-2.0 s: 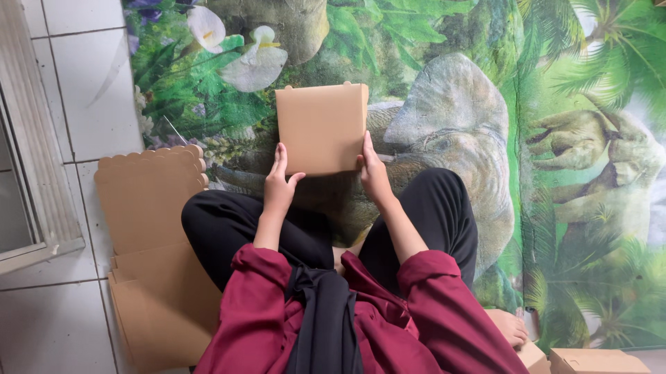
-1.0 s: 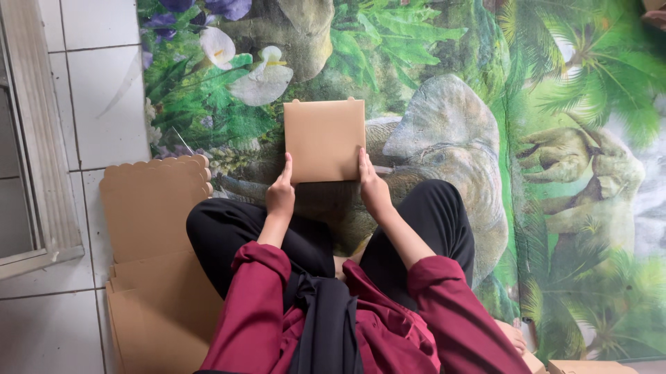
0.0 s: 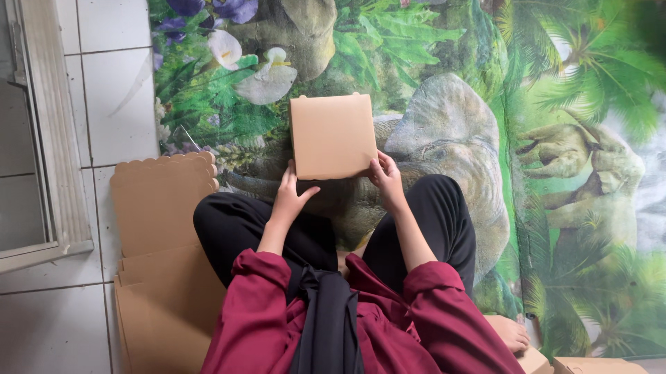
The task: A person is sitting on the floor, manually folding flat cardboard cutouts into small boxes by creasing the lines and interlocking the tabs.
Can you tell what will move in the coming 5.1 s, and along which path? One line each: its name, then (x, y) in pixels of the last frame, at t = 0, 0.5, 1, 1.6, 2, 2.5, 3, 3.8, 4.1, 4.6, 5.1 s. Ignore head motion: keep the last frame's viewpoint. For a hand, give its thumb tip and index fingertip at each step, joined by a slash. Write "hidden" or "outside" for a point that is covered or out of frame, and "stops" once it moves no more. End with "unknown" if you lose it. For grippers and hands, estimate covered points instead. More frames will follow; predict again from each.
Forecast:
folded brown cardboard box: (333, 136) (333, 141) (331, 137) (329, 124) (331, 121) (330, 122) (329, 123) (322, 125) (322, 126) (323, 124) (401, 142)
left hand: (318, 188)/(292, 161) (302, 174)/(290, 165) (306, 184)/(291, 150) (303, 168)/(291, 139) (300, 164)/(293, 135) (302, 164)/(279, 135) (290, 158)/(293, 160) (291, 166)/(291, 162) (290, 162)/(285, 158) (307, 167)/(289, 161) (366, 192)/(352, 180)
right hand: (372, 159)/(375, 150) (367, 169)/(373, 155) (346, 185)/(356, 150) (343, 166)/(355, 137) (348, 163)/(353, 137) (351, 166)/(342, 143) (349, 166)/(341, 143) (334, 166)/(335, 143) (349, 154)/(360, 131) (359, 155)/(363, 140) (433, 191)/(439, 182)

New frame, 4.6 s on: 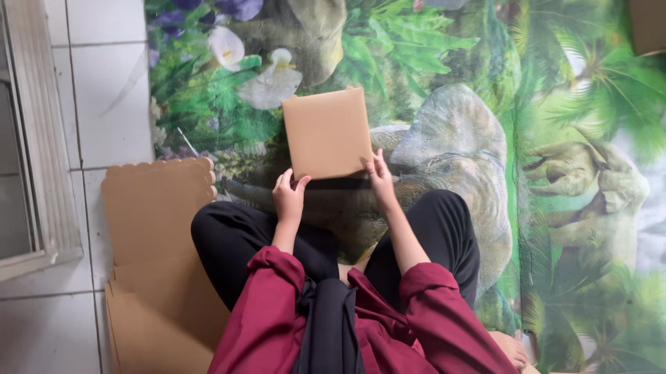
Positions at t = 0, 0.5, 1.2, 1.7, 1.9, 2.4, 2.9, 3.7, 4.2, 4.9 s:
folded brown cardboard box: (328, 133) (415, 163) (633, 353) (604, 336) (583, 346) hidden hidden hidden hidden (592, 316)
flat scalloped cardboard cutout: (163, 265) (163, 265) (163, 265) (163, 265) (163, 265) (163, 265) (339, 173) (90, 307) outside (426, 119)
left hand: (310, 177)/(291, 169) (375, 214)/(360, 201) (414, 236)/(424, 229) unknown
right hand: (364, 166)/(369, 151) (442, 212)/(448, 201) (593, 373)/outside (571, 364)/outside (542, 359)/outside outside (321, 228)/(322, 214) (186, 277)/(178, 262) (323, 225)/(317, 210) (485, 148)/(486, 153)

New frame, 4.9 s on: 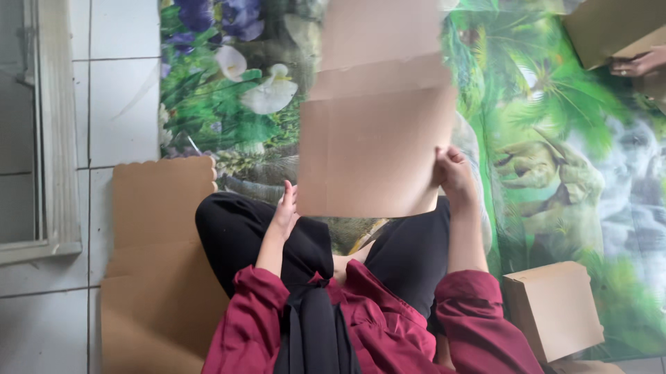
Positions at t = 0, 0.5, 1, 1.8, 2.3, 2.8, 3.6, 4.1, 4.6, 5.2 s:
flat scalloped cardboard cutout: (377, 114) (351, 133) (348, 122) (347, 125) (347, 123) (343, 120) (347, 123) (345, 128) (346, 126) (342, 120)
flat scalloped cardboard cutout: hidden hidden hidden hidden hidden hidden (208, 189) (174, 228) (150, 255) (150, 255)
left hand: (286, 180)/(299, 186) (306, 199)/(299, 192) (306, 199)/(289, 190) (305, 194)/(296, 190) (303, 198)/(297, 196) (302, 199)/(290, 188) (173, 305)/(161, 294) unknown
right hand: (438, 148)/(439, 153) (399, 194)/(411, 182) (407, 177)/(418, 167) (337, 204)/(344, 185) (393, 187)/(415, 177) (397, 184)/(405, 181) (284, 251)/(285, 234) (376, 202)/(403, 184) (390, 190)/(400, 184) (393, 178)/(402, 172)

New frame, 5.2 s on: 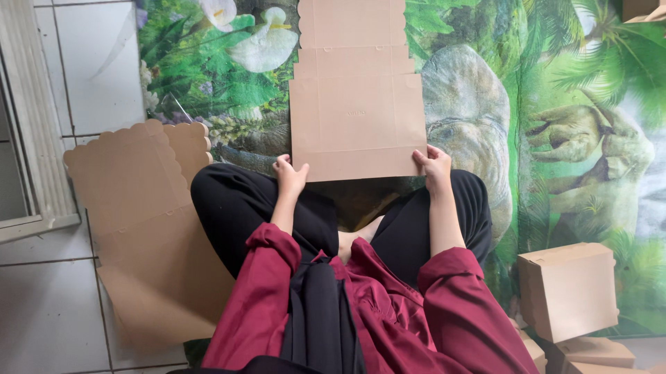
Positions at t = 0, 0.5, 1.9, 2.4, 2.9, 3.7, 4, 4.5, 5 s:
left hand: (307, 167)/(287, 156) (330, 159)/(342, 141) (351, 174)/(356, 155) (337, 167)/(341, 161) (339, 164)/(342, 166) (360, 175)/(360, 147) (358, 173)/(356, 146) (326, 176)/(317, 150) (302, 161)/(309, 149)
right hand: (410, 150)/(420, 142) (395, 156)/(413, 145) (405, 155)/(414, 139) (388, 164)/(381, 162) (374, 160)/(371, 162) (370, 154)/(366, 133) (373, 169)/(373, 146) (418, 162)/(416, 140) (403, 162)/(411, 137)

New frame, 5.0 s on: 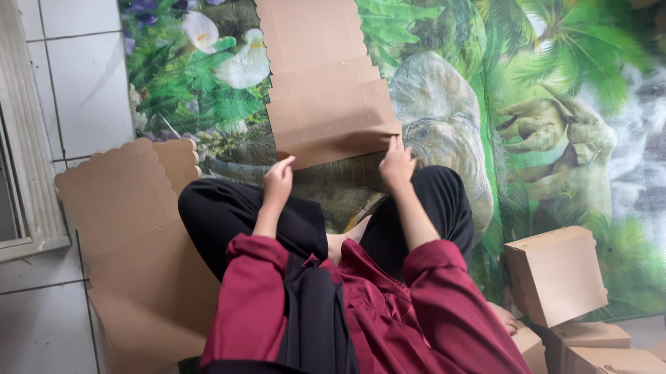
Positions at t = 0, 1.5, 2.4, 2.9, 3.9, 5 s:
flat scalloped cardboard cutout: (325, 83) (269, 97) (295, 105) (305, 125) stops
left hand: (288, 169)/(294, 158) (225, 203)/(229, 192) (318, 181)/(319, 156) (332, 162)/(334, 161) (363, 182)/(374, 157) (365, 183)/(374, 158)
right hand: (384, 163)/(390, 139) (340, 169)/(334, 145) (390, 167)/(374, 162) (395, 161)/(387, 162) (384, 144)/(387, 139) (398, 185)/(395, 168)

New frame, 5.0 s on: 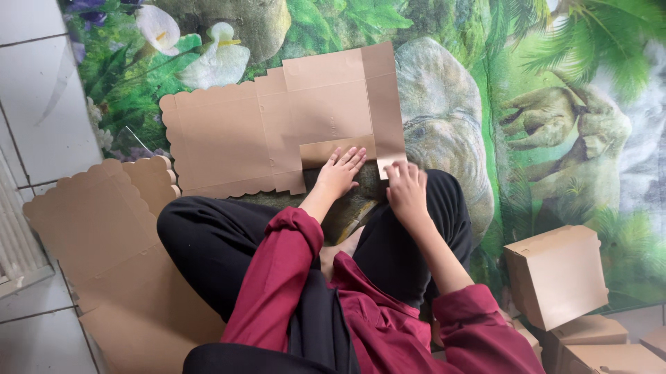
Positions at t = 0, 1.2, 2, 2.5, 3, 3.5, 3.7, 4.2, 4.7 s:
left hand: (357, 185)/(365, 157) (356, 176)/(367, 154) (352, 176)/(366, 156) (349, 176)/(366, 155) (320, 177)/(321, 181) (312, 171)/(314, 166) (315, 172)/(304, 165) (315, 166)/(303, 164) (332, 176)/(336, 157)
right hand: (392, 190)/(387, 172) (386, 144)/(392, 134) (388, 152)/(394, 131) (398, 150)/(413, 131) (363, 167)/(362, 163) (369, 156)/(367, 154) (362, 155)/(364, 149) (349, 181)/(338, 164) (358, 178)/(339, 160)

